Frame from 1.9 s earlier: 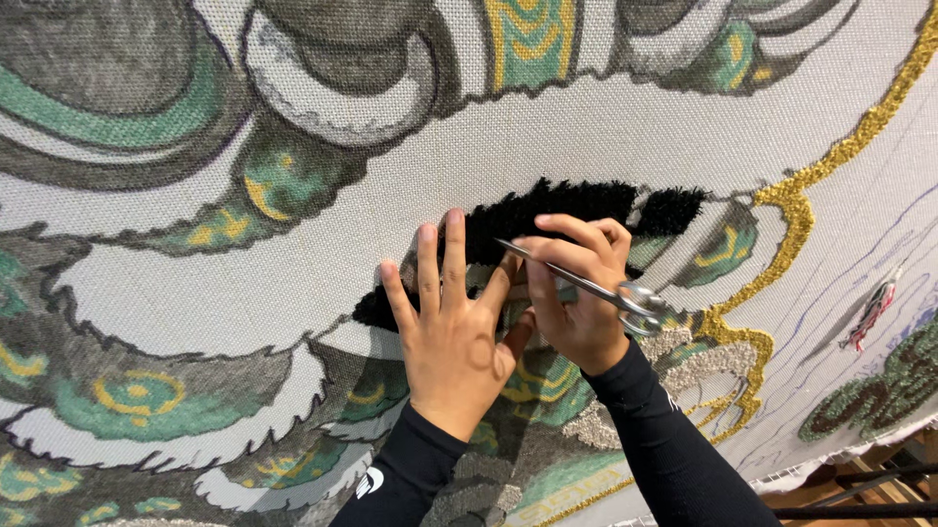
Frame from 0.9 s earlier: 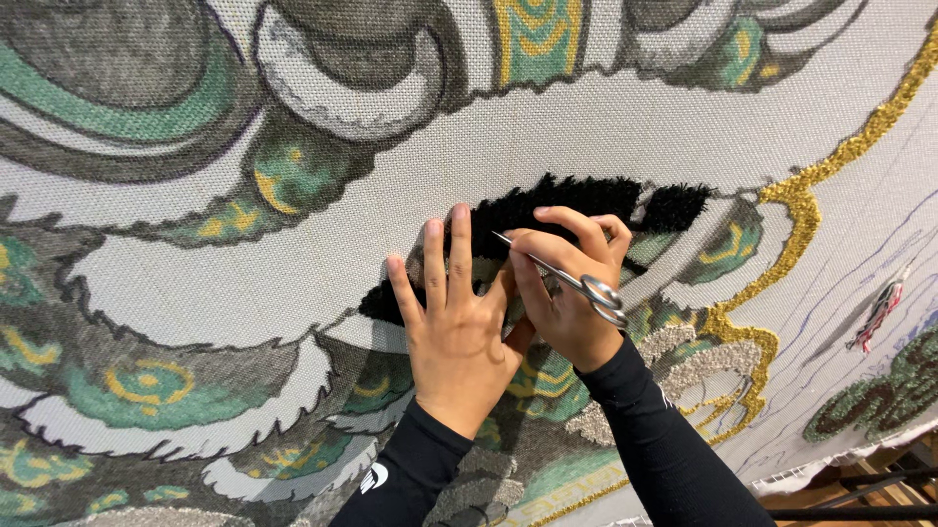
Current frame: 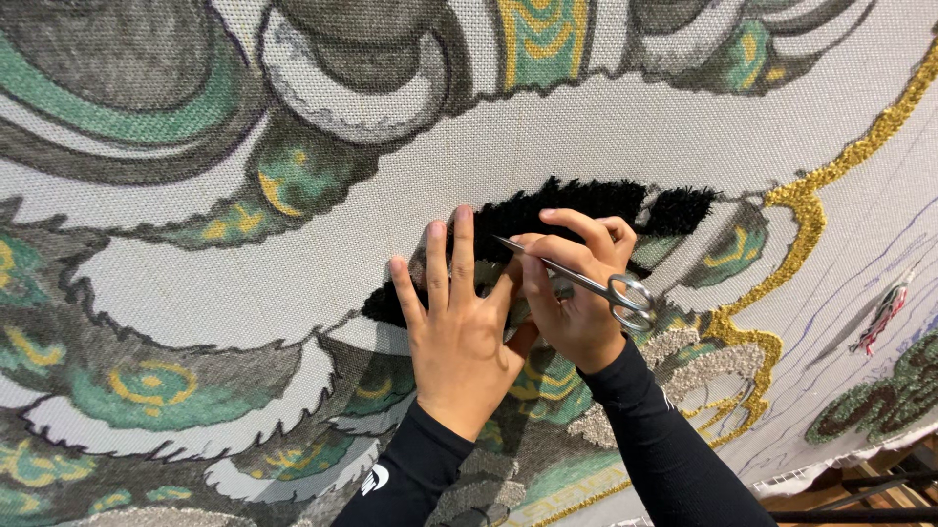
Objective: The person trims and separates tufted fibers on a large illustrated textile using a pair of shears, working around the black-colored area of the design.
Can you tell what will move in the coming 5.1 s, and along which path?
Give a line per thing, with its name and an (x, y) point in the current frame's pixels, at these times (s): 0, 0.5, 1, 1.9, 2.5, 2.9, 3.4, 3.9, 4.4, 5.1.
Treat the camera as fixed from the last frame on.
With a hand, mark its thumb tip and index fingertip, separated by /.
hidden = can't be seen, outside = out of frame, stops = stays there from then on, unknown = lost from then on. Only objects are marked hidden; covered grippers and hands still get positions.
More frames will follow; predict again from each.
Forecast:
left hand: (502, 322)/(515, 264) (518, 312)/(523, 249) (530, 306)/(522, 245) (527, 311)/(522, 243) (512, 316)/(523, 245) (504, 337)/(517, 256) (508, 329)/(517, 252) (511, 330)/(518, 247) (517, 323)/(517, 252) (519, 323)/(515, 253)
right hand: (531, 250)/(530, 245) (543, 252)/(549, 247) (546, 249)/(552, 245) (546, 248)/(549, 245) (542, 245)/(549, 241) (533, 241)/(535, 236) (531, 246)/(533, 239) (536, 244)/(536, 239) (536, 244)/(539, 239) (531, 248)/(532, 244)

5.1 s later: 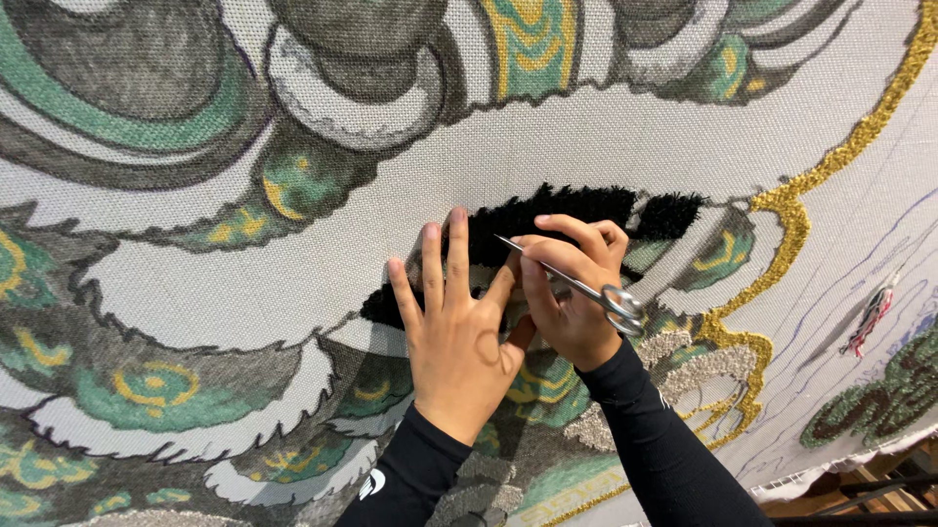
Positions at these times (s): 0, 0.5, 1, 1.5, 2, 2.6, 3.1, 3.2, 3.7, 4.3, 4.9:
small silver scissors: (576, 283) (573, 280) (576, 282) (591, 284) (580, 278) (579, 283) (586, 281) (585, 281) (584, 282) (591, 282) (618, 258)
left hand: (518, 327)/(514, 260) (512, 335)/(512, 261) (519, 331)/(515, 258) (509, 335)/(518, 257) (517, 333)/(517, 257) (507, 337)/(513, 259) (514, 334)/(514, 260) (513, 336)/(516, 259) (512, 334)/(514, 264) (523, 320)/(524, 254) (529, 315)/(523, 241)
right hand: (529, 254)/(529, 250) (527, 253)/(526, 246) (530, 251)/(530, 249) (544, 254)/(548, 252) (531, 250)/(532, 243) (531, 255)/(533, 250) (536, 253)/(539, 248) (534, 251)/(537, 245) (535, 254)/(537, 249) (541, 253)/(548, 248) (571, 238)/(570, 230)

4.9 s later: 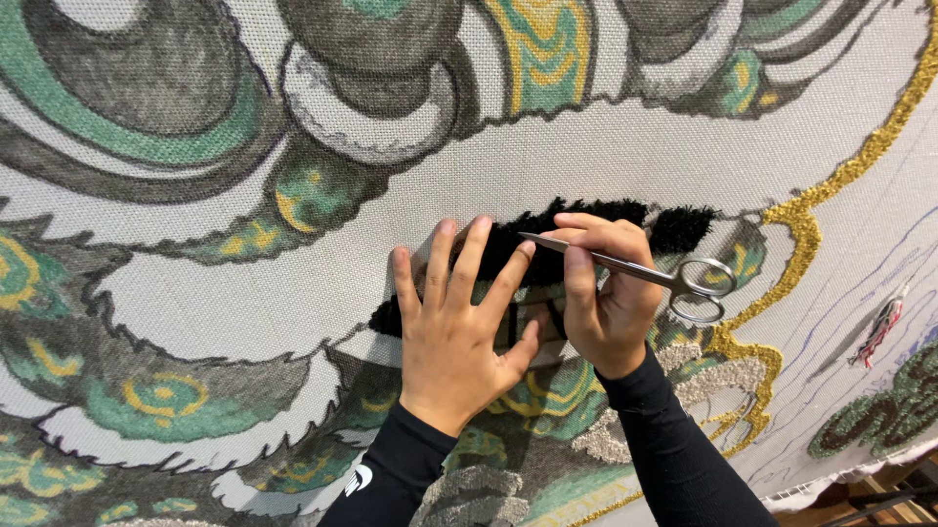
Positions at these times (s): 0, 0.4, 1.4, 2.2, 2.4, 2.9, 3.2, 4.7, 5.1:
small silver scissors: (623, 265) (599, 268) (597, 268) (594, 271) (584, 270) (596, 271) (586, 270) (589, 270) (597, 276)
right hand: (576, 245)/(575, 237) (548, 246)/(552, 240) (544, 246)/(547, 239) (543, 248)/(546, 240) (533, 245)/(536, 237) (544, 248)/(549, 242) (536, 242)/(535, 235) (538, 247)/(537, 237) (546, 249)/(548, 243)

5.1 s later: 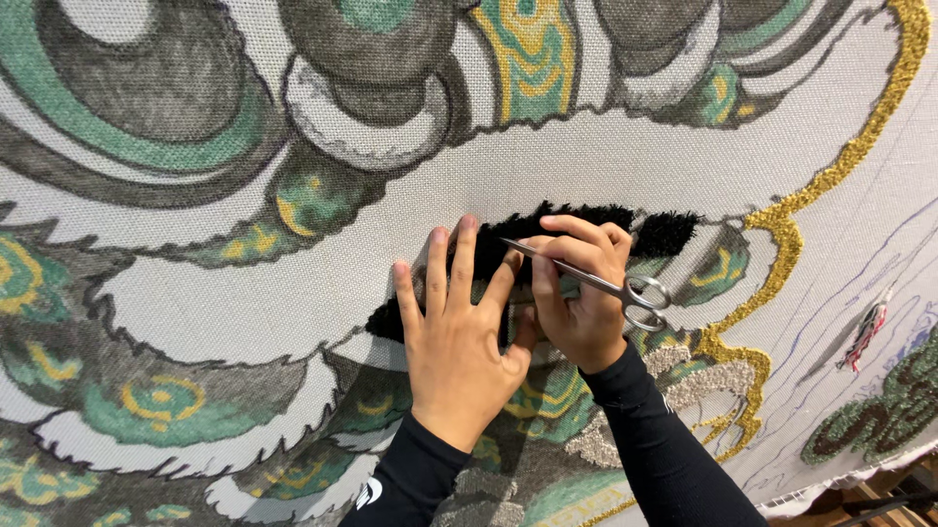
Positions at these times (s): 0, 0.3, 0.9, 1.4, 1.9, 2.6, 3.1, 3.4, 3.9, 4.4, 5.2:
small silver scissors: (589, 278) (584, 274) (587, 279) (591, 282) (591, 284) (592, 279) (601, 274) (597, 271) (605, 267) (594, 263) (597, 262)

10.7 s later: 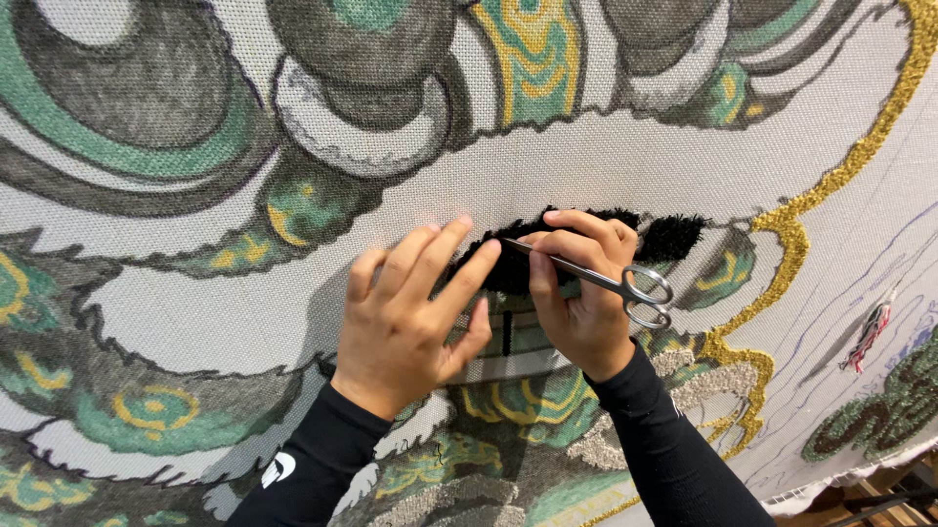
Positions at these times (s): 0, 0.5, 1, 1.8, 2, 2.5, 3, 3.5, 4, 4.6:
small silver scissors: (592, 275) (612, 266) (601, 264) (601, 268) (592, 265) (610, 277) (590, 274) (600, 274) stops
left hand: (481, 300)/(492, 241) (504, 238)/(499, 199) (487, 252)/(502, 204) (492, 238)/(499, 203) (486, 239)/(499, 203) (485, 244)/(500, 201) stops
right hand: (537, 250)/(539, 243) (557, 242)/(560, 234) (543, 245)/(540, 238) (550, 244)/(548, 241) (538, 242)/(536, 237) (559, 247)/(561, 244) (537, 245)/(534, 240) (548, 245)/(547, 242) stops

